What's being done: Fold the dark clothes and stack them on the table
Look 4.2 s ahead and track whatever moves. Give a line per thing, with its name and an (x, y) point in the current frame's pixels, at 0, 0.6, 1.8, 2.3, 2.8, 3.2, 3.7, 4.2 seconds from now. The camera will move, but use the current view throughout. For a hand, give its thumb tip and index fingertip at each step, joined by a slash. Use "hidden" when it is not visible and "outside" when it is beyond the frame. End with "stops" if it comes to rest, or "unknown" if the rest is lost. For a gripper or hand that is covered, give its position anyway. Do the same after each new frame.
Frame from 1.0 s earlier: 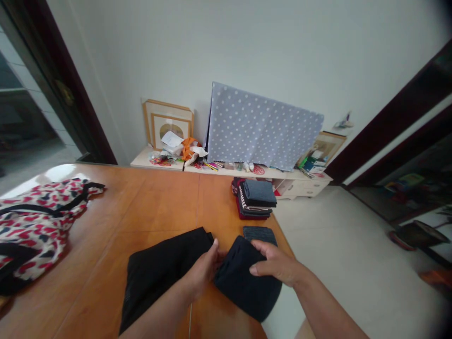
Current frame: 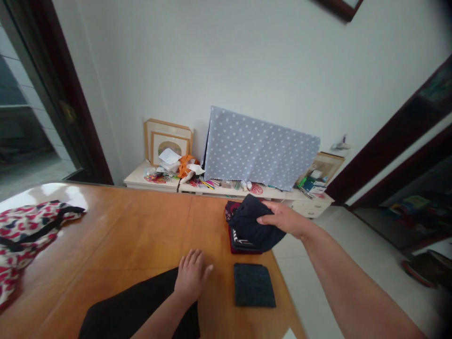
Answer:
folded navy garment: (253, 224) (246, 190) (242, 208) (242, 208) (242, 208) (241, 209) (240, 209) (244, 208)
right hand: (260, 223)/(252, 213) (250, 190)/(245, 185) (244, 205)/(239, 205) (242, 206)/(237, 205) (238, 202)/(233, 200) (235, 204)/(233, 202) (232, 207)/(233, 205) (232, 208)/(231, 208)

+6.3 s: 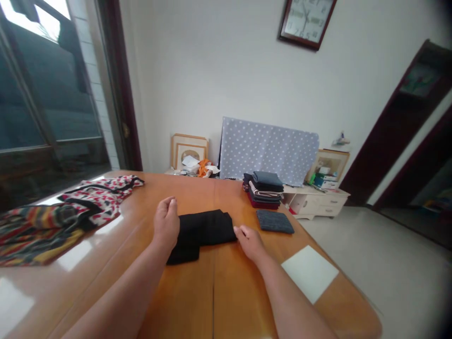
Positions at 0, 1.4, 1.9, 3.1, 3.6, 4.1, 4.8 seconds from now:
black trousers: (200, 232) (208, 236) (210, 235) (194, 229) (208, 252) (212, 249) (203, 249)
left hand: (176, 202)/(176, 199) (174, 232)/(170, 228) (184, 232)/(177, 227) (177, 232)/(179, 223) (180, 232)/(175, 230) (175, 241)/(175, 230) (174, 242)/(178, 235)
right hand: (236, 229)/(242, 241) (237, 229)/(240, 235) (186, 279)/(190, 234) (223, 238)/(222, 237) (231, 231)/(231, 229) (236, 232)/(235, 222) (204, 255)/(201, 240)

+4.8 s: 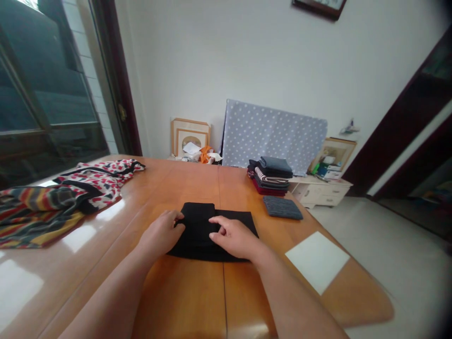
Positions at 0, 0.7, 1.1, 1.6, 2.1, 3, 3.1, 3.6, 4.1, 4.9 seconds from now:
black trousers: (208, 234) (212, 235) (213, 238) (217, 237) (220, 235) (217, 234) (216, 234) (202, 231) (182, 242) (185, 234)
left hand: (180, 225)/(184, 219) (206, 258)/(207, 222) (189, 241)/(205, 224) (202, 251)/(208, 232) (201, 247)/(209, 243) (198, 249)/(207, 245) (197, 250)/(207, 245) (197, 245)/(206, 236) (147, 202)/(158, 206) (150, 202)/(159, 206)
right hand: (212, 238)/(208, 223) (211, 233)/(208, 230) (225, 229)/(220, 223) (229, 226)/(226, 227) (247, 219)/(256, 230) (241, 229)/(245, 229) (242, 224)/(244, 226) (210, 212)/(211, 206) (178, 216)/(186, 211) (174, 222)/(178, 212)

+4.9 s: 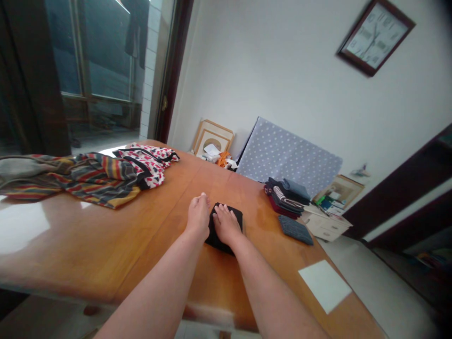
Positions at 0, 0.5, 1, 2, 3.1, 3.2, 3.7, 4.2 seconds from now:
black trousers: (223, 229) (232, 234) (231, 228) (231, 224) (248, 225) (253, 227) (272, 242) (294, 248)
left hand: (204, 195)/(208, 200) (232, 212)/(234, 210) (223, 226)/(228, 217) (222, 222)/(227, 213) (236, 214)/(239, 210) (239, 214)/(243, 210) (270, 226)/(267, 222) (295, 228)/(291, 222)
right hand: (214, 216)/(213, 208) (256, 224)/(254, 225) (245, 227)/(245, 231) (234, 221)/(234, 215) (291, 246)/(273, 247) (294, 245)/(272, 245) (291, 246)/(284, 236) (311, 244)/(291, 242)

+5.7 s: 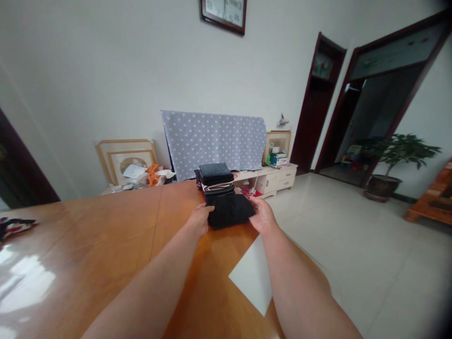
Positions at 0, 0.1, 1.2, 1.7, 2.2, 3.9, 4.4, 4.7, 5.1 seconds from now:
black trousers: (230, 210) (231, 208) (223, 213) (132, 270) (97, 335) outside outside outside outside
left hand: (217, 208)/(216, 203) (218, 208)/(217, 202) (210, 206)/(209, 203) (100, 322)/(134, 284) outside outside unknown

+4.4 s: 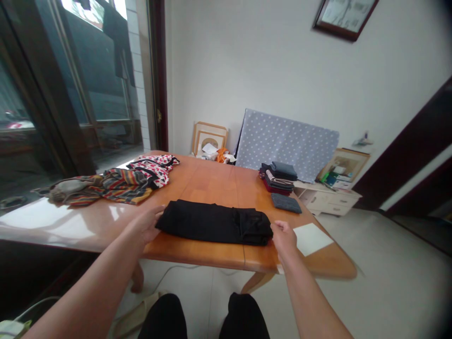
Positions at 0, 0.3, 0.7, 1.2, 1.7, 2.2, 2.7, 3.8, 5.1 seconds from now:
black trousers: (213, 223) (212, 222) (213, 221) (207, 221) (212, 220) (218, 222) (220, 222) (221, 226) (226, 204)
right hand: (273, 224)/(274, 223) (267, 222)/(274, 222) (257, 207)/(258, 202) (228, 219)/(240, 218) (252, 212)/(250, 214) (285, 224)/(284, 222) (267, 222)/(270, 215) (271, 219)/(268, 215) (278, 220)/(272, 216)

